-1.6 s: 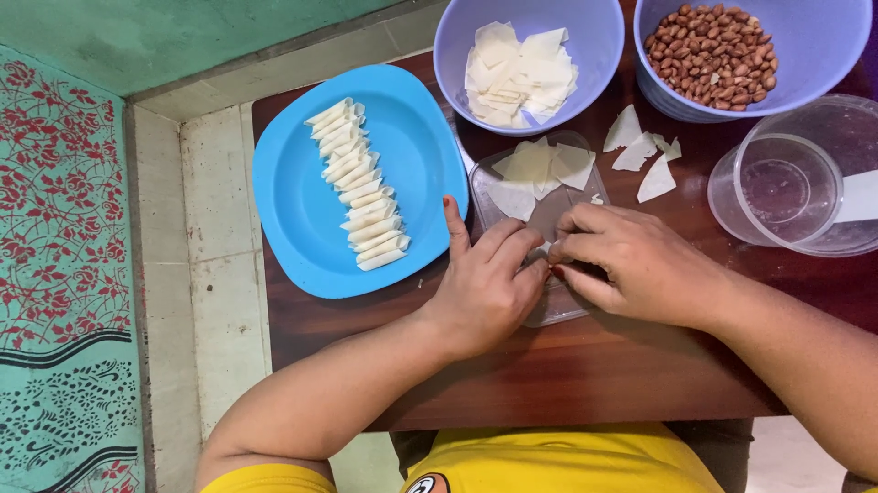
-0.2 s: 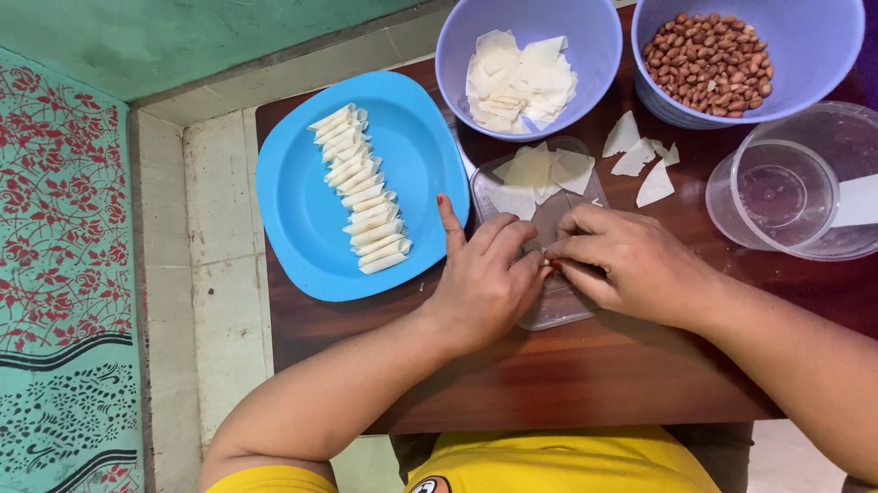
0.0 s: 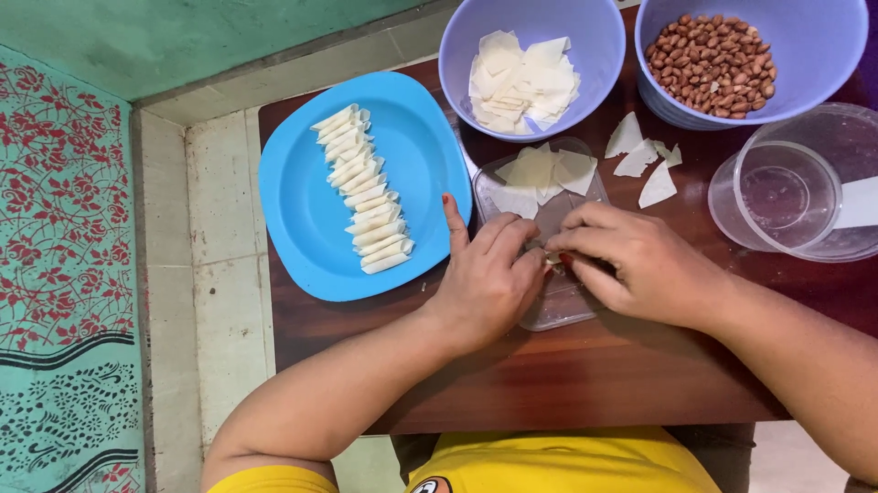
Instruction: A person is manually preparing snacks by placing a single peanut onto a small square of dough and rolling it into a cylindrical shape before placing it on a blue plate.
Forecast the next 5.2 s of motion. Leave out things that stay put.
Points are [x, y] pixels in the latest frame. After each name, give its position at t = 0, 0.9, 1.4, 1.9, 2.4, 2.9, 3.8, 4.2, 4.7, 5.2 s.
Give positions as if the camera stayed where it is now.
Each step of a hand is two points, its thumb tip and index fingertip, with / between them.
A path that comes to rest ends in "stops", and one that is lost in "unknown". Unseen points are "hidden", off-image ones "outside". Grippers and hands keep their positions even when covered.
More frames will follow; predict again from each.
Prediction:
small rolled dough snack: [550, 259] [575, 284] [581, 276] [552, 270] [543, 280] [541, 274] [536, 273] [537, 271] [560, 273] [557, 269]
left hand: [547, 257]/[537, 252] [562, 288]/[566, 291] [558, 294]/[567, 274] [552, 277]/[556, 266] [557, 284]/[565, 274] [553, 279]/[564, 272] [549, 275]/[552, 237] [550, 275]/[550, 235] [545, 270]/[547, 233] [549, 278]/[557, 258]
right hand: [566, 257]/[552, 247] [553, 299]/[550, 282] [560, 300]/[558, 291] [562, 292]/[563, 252] [567, 288]/[557, 275] [569, 280]/[560, 272] [559, 279]/[557, 270] stops

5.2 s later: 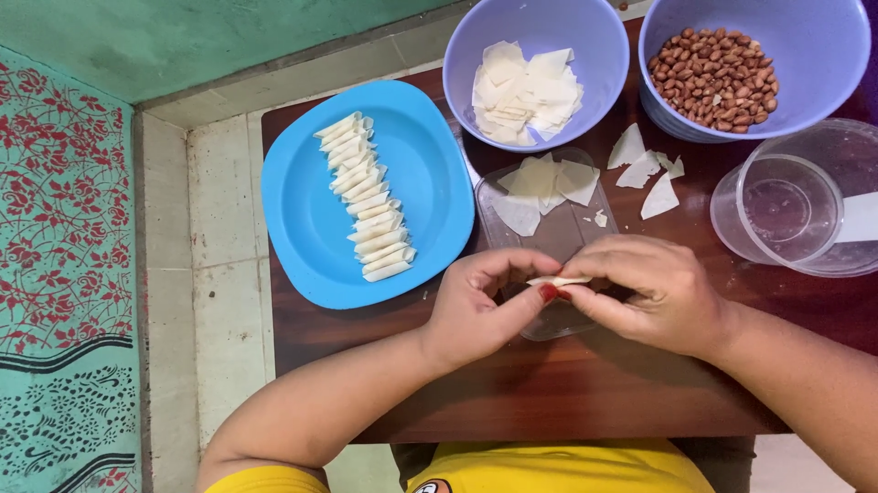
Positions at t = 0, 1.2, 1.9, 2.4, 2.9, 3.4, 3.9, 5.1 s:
small rolled dough snack: [558, 281] [545, 282] [561, 284] [569, 285] [569, 283] [559, 280] [533, 262] [366, 213]
left hand: [550, 290]/[558, 269] [558, 293]/[561, 282] [554, 295]/[560, 257] [548, 288]/[558, 257] [546, 285]/[555, 252] [551, 287]/[558, 251] [515, 276]/[534, 254] [365, 217]/[380, 224]

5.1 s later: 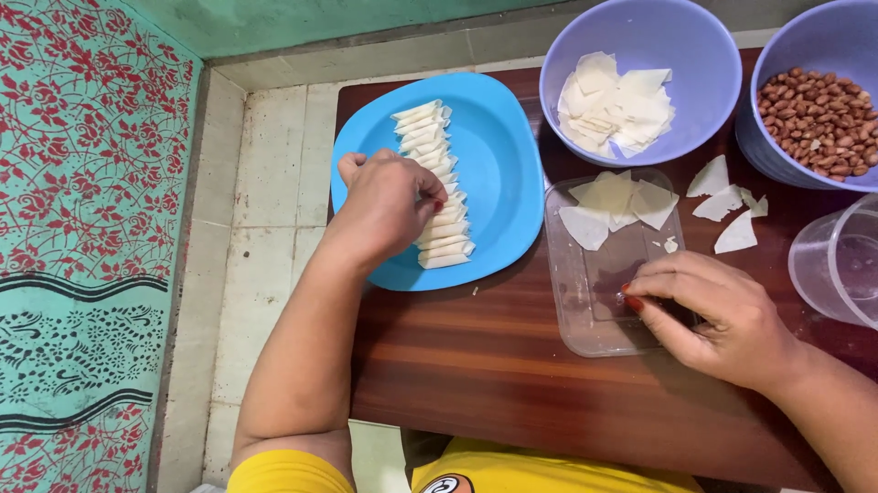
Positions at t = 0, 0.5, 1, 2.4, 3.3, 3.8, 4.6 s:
flat white dough square: hidden hidden hidden [626, 255] [620, 293] stops
left hand: [427, 203]/[442, 212] [426, 198]/[444, 209] [429, 190]/[441, 199] [599, 302]/[600, 240] [597, 300]/[593, 247] [609, 338]/[616, 297] [607, 331]/[612, 301]
right hand: [637, 297]/[633, 295] [638, 298]/[631, 296] [650, 292]/[640, 280] [686, 276]/[639, 262] [683, 295]/[631, 289] [681, 296]/[637, 292] outside

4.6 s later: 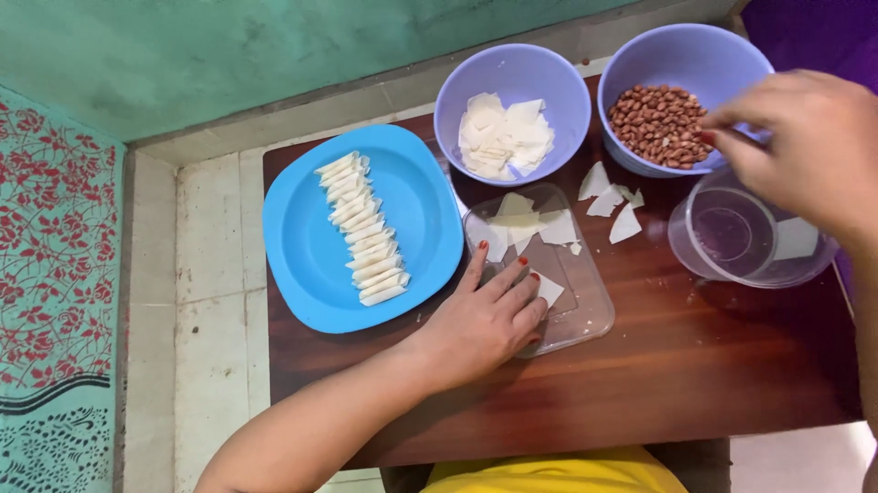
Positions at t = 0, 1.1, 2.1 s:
left hand: [539, 328]/[538, 301] [535, 328]/[534, 298] [539, 319]/[518, 295]
right hand: [709, 128]/[704, 124] [654, 125]/[648, 127] [537, 310]/[537, 304]

